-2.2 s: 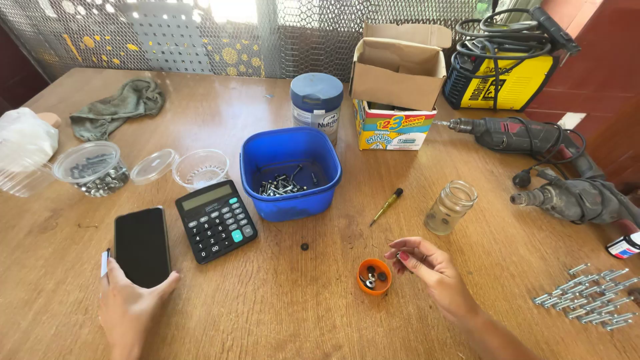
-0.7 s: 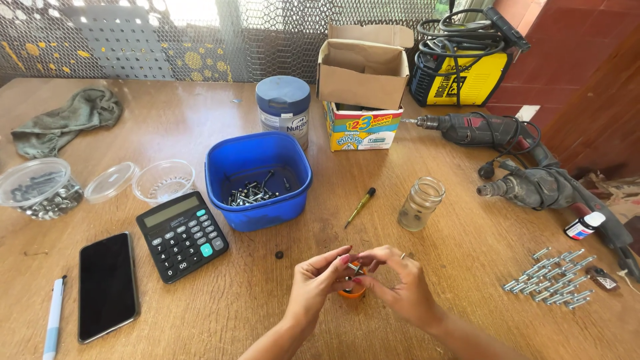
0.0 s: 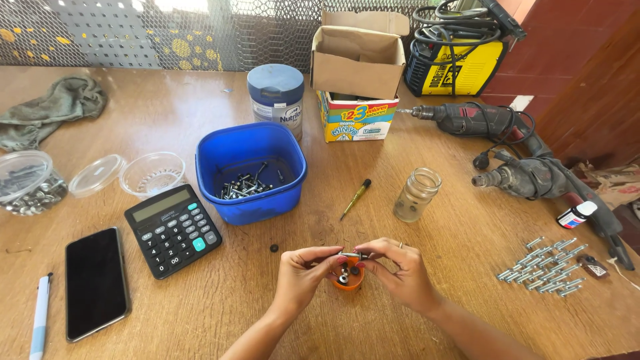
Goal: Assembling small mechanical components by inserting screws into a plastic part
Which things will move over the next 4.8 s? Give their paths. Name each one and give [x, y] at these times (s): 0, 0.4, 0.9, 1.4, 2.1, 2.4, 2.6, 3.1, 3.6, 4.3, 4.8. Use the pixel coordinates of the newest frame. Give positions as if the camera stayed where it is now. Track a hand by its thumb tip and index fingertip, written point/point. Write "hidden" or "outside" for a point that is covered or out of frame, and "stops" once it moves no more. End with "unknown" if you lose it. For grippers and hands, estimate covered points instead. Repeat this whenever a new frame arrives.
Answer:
left hand: [341, 259]/[342, 250] [350, 268]/[350, 259] [345, 265]/[346, 256] [345, 263]/[343, 256] [347, 264]/[345, 257] [347, 264]/[346, 256] [351, 267]/[351, 259] [348, 265]/[346, 257] [353, 270]/[353, 263] [352, 270]/[352, 261] [349, 266]/[347, 258]
right hand: [361, 262]/[356, 250] [367, 255]/[369, 278] [360, 266]/[356, 259] [359, 266]/[357, 250] [356, 270]/[351, 251] [361, 267]/[357, 252] [362, 265]/[355, 263] [359, 268]/[356, 253] [364, 260]/[364, 279] [362, 266]/[355, 270] [358, 273]/[359, 249]

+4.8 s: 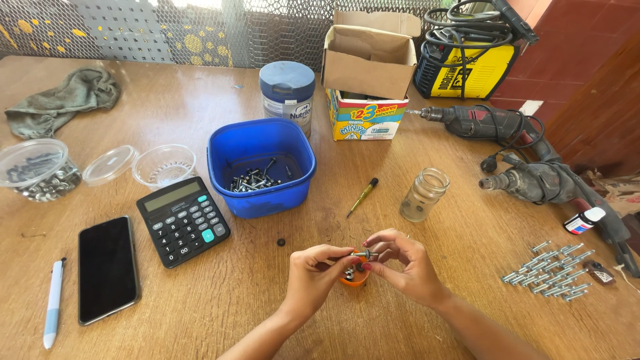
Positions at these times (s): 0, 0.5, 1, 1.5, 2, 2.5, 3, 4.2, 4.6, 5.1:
silver screw with black washer: [364, 254] [365, 261] [365, 256] [365, 260] [366, 259] [366, 255] [365, 263] [359, 265] stops
left hand: [356, 261]/[355, 253] [363, 268]/[362, 261] [358, 262]/[357, 254] [363, 267]/[362, 259] [361, 265]/[359, 258] [359, 261]/[358, 255] [365, 272]/[364, 263] stops
right hand: [364, 268]/[366, 245] [371, 256]/[371, 277] [367, 267]/[364, 252] [373, 256]/[372, 279] [369, 265]/[364, 258] [364, 269]/[362, 249] [370, 259]/[369, 274] [369, 261]/[364, 270] [367, 266]/[366, 266] [368, 259]/[374, 281]

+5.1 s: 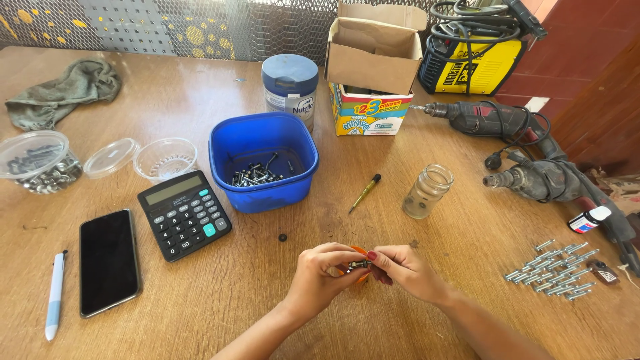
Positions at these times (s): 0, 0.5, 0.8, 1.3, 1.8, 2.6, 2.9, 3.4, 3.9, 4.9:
right hand: [371, 257]/[376, 278] [370, 262]/[368, 267] [369, 266]/[371, 263] [370, 258]/[377, 276] [369, 265]/[364, 264] [366, 259]/[362, 264] [371, 259]/[368, 269] [370, 257]/[366, 269] [374, 259]/[370, 265] [376, 252]/[378, 281]

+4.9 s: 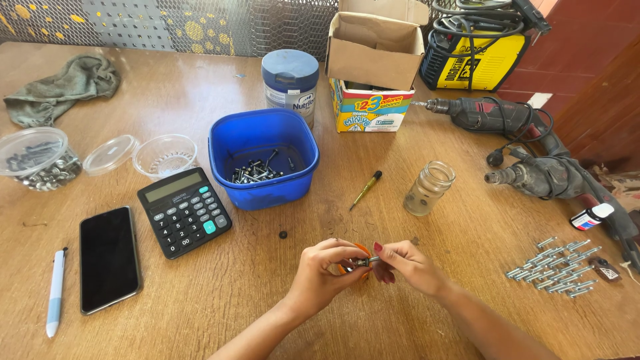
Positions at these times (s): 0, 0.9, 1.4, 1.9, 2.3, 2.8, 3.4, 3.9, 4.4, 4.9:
silver screw with black washer: [368, 261] [368, 257] [365, 259] [365, 257] [364, 256] [364, 252] [358, 240] hidden hidden hidden
left hand: [370, 269]/[369, 261] [370, 267]/[367, 256] [369, 267]/[367, 256] [368, 266]/[365, 254] [368, 265]/[365, 254] [362, 260]/[363, 250] [353, 248]/[355, 237] [249, 182]/[233, 164] [337, 258]/[336, 253] [353, 265]/[340, 270]
right hand: [377, 249]/[379, 278] [379, 249]/[371, 266] [374, 258]/[370, 266] [376, 256]/[365, 261] [373, 258]/[370, 257] [376, 249]/[369, 259] [375, 248]/[369, 250] [376, 244]/[368, 250] [375, 247]/[371, 245] [483, 243]/[487, 225]

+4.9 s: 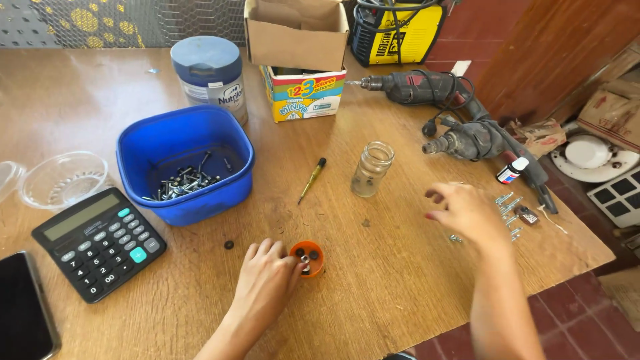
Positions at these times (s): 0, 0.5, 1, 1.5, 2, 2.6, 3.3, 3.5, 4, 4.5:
silver hex-head screw: hidden hidden [382, 211] [338, 222] [318, 253] [323, 239] [315, 246] stops
small metal and rubber washer: hidden hidden [302, 252] [303, 260] [281, 240] [296, 242] [299, 242] [305, 245] stops
left hand: [305, 264]/[293, 271] [297, 281]/[292, 279] [308, 259]/[304, 245] [303, 268]/[306, 263] [286, 244]/[284, 241] [302, 250]/[297, 236] [302, 251]/[299, 239] [306, 253]/[304, 243] [305, 253]/[303, 237] [308, 257]/[306, 242]
right hand: [425, 216]/[427, 198] [467, 229]/[454, 224] [392, 210]/[391, 193] [339, 218]/[332, 204] [320, 256]/[311, 251] [325, 248]/[316, 236] [321, 257]/[315, 244] [326, 249]/[319, 240] [325, 249]/[313, 235] [325, 242]/[321, 255]

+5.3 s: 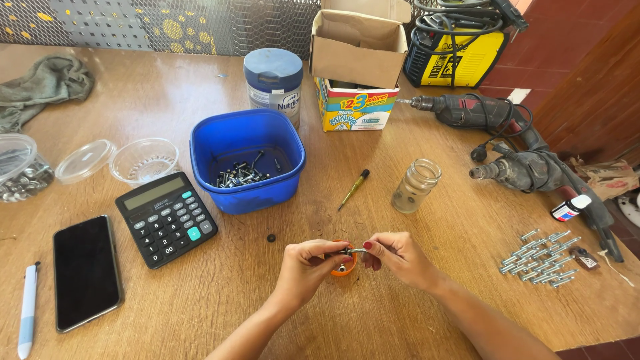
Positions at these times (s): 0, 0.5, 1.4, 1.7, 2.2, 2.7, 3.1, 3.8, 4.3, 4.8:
right hand: [366, 247]/[363, 261] [363, 257]/[358, 244] [361, 254]/[358, 242] [363, 253]/[356, 250] [359, 258]/[355, 242] [364, 249]/[363, 269] [360, 255]/[357, 244] [359, 256]/[351, 244] [360, 254]/[356, 252] [359, 255]/[357, 244]

